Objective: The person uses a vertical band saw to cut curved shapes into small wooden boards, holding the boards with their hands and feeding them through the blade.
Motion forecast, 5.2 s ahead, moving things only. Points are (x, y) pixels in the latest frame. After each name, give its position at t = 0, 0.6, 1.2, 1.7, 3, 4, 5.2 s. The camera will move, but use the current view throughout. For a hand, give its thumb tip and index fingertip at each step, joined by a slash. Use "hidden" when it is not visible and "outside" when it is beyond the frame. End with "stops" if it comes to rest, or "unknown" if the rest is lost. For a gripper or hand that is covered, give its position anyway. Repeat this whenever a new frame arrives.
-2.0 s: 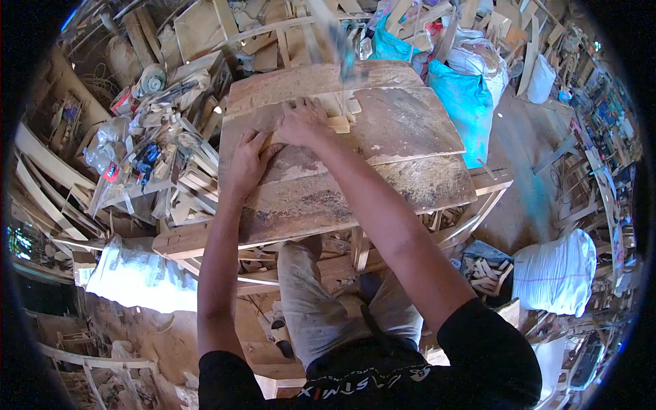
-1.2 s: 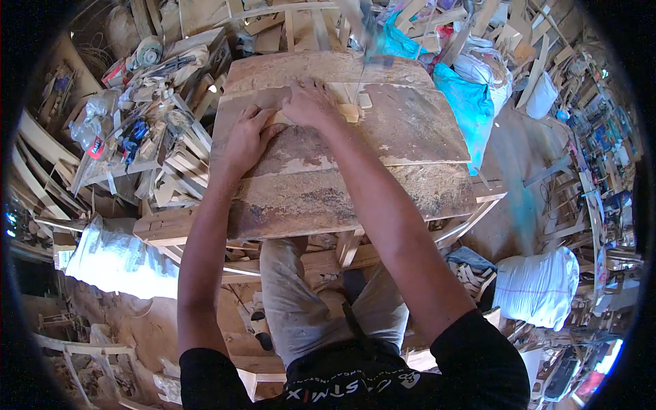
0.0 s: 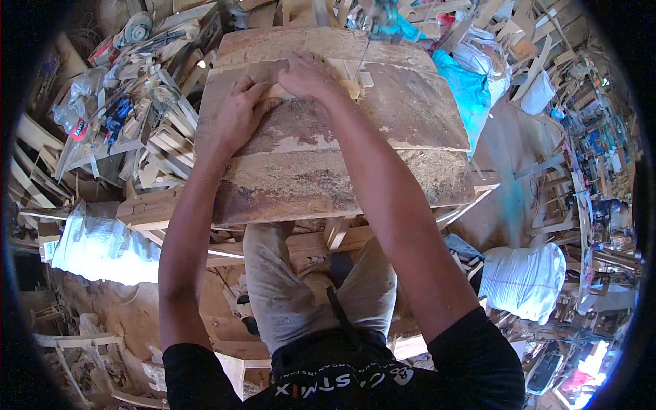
curved narrow wooden piece: (310, 89) (309, 87) (309, 86) (307, 84) (306, 82) (304, 80) (305, 76)

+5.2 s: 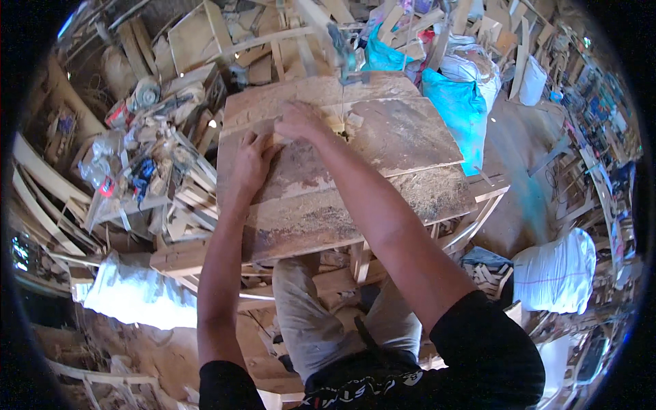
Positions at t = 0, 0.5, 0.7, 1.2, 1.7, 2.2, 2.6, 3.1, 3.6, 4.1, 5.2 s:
curved narrow wooden piece: (302, 127) (300, 126) (293, 130) (271, 173) (268, 168) (275, 162) (268, 161) (227, 195) (249, 170) (263, 159) (263, 168)
left hand: (277, 146)/(269, 134) (272, 147)/(262, 133) (266, 156)/(257, 140) (246, 198)/(233, 180) (243, 194)/(227, 181) (250, 188)/(230, 173) (243, 192)/(222, 177) (243, 192)/(232, 183) (239, 191)/(220, 180) (237, 190)/(219, 180) (234, 203)/(222, 192)
right hand: (280, 120)/(286, 110) (267, 148)/(272, 121) (355, 233)/(353, 211) (478, 196)/(483, 190) (460, 154)/(460, 167) (464, 156)/(464, 168) (459, 153)/(463, 152) (467, 165)/(473, 171) (466, 166)/(466, 156) (461, 163)/(463, 158) (461, 179)/(461, 176)

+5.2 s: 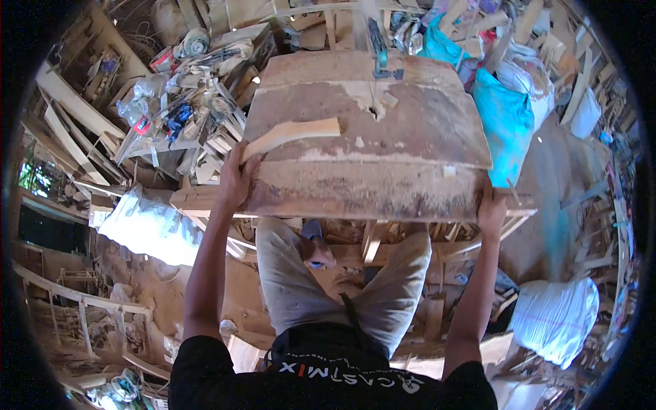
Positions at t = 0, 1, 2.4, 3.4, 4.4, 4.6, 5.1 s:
curved narrow wooden piece: (290, 130) (293, 127) (391, 141) (334, 222) hidden hidden hidden
left hand: (256, 157)/(247, 146) (267, 152)/(254, 137) (350, 89)/(368, 87) (304, 142)/(340, 161) (237, 137)/(233, 137) (217, 153)/(216, 152) (231, 162)/(230, 184)
right hand: (485, 187)/(487, 184) (494, 175)/(494, 176) (482, 191)/(482, 188) (359, 268)/(375, 244) (459, 297)/(462, 302) (459, 267)/(455, 266) (412, 115)/(412, 98)

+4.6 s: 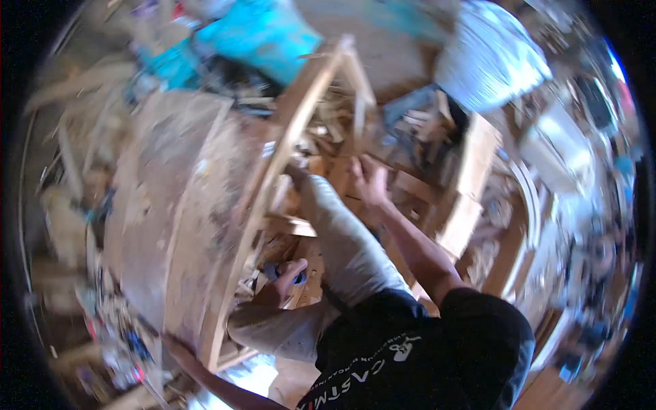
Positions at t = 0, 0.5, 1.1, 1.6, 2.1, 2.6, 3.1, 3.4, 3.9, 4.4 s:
wide rectangular wooden board: (460, 225) (460, 225) (460, 225) (460, 225) (460, 225) (459, 231) (470, 226) (462, 155) (181, 210) (112, 332)
left hand: (161, 328)/(163, 325) (163, 329)/(185, 333) (166, 317)/(172, 319) unknown
right hand: (354, 161)/(352, 164) (160, 169)/(148, 161) (254, 156)/(232, 153) (403, 219)/(402, 211) (383, 158)/(391, 148) (431, 228)/(463, 228) (474, 223)/(458, 226) (491, 177)/(470, 159) (228, 213)/(229, 203) (250, 206)/(255, 209)

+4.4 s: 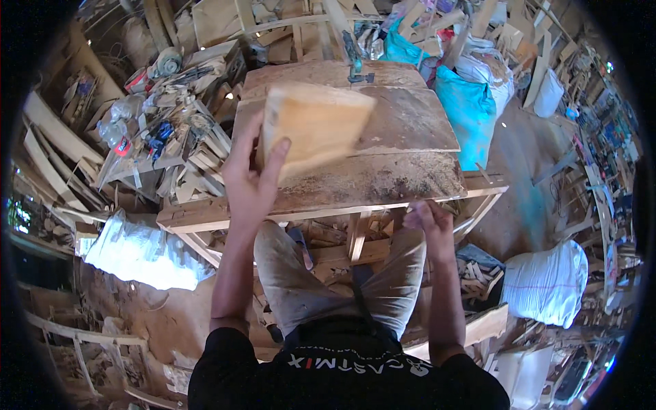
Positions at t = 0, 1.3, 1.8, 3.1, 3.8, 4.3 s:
wide rectangular wooden board: (313, 128) (336, 161) (336, 155) (321, 152) (336, 151) (336, 150)
left hand: (287, 144)/(264, 111) (334, 101)/(326, 86) (334, 101)/(327, 88) (320, 93)/(315, 89) (336, 97)/(331, 83) (334, 96)/(327, 83)
right hand: (420, 205)/(411, 208) (354, 178)/(368, 151) (353, 167)/(368, 142) (335, 161)/(355, 145) (350, 160)/(365, 143) (352, 156)/(366, 141)

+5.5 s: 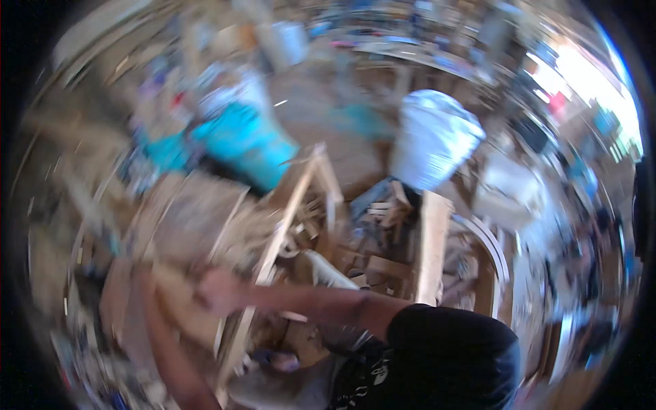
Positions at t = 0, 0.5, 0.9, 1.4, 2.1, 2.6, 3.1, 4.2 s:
wide rectangular wooden board: (187, 305) (200, 287) (203, 282) (204, 280) (203, 279) (202, 277) stops
left hand: (148, 267)/(139, 256) (155, 258)/(141, 251) (155, 256)/(142, 251) (154, 255)/(143, 252) (153, 253)/(144, 251) (150, 252)/(143, 252) stops
right hand: (205, 302)/(214, 297) (207, 286)/(195, 268) (210, 274)/(196, 262) (210, 265)/(197, 256) (208, 263)/(198, 255) (206, 260)/(198, 253) (205, 256)/(197, 252) (201, 255)/(193, 250)

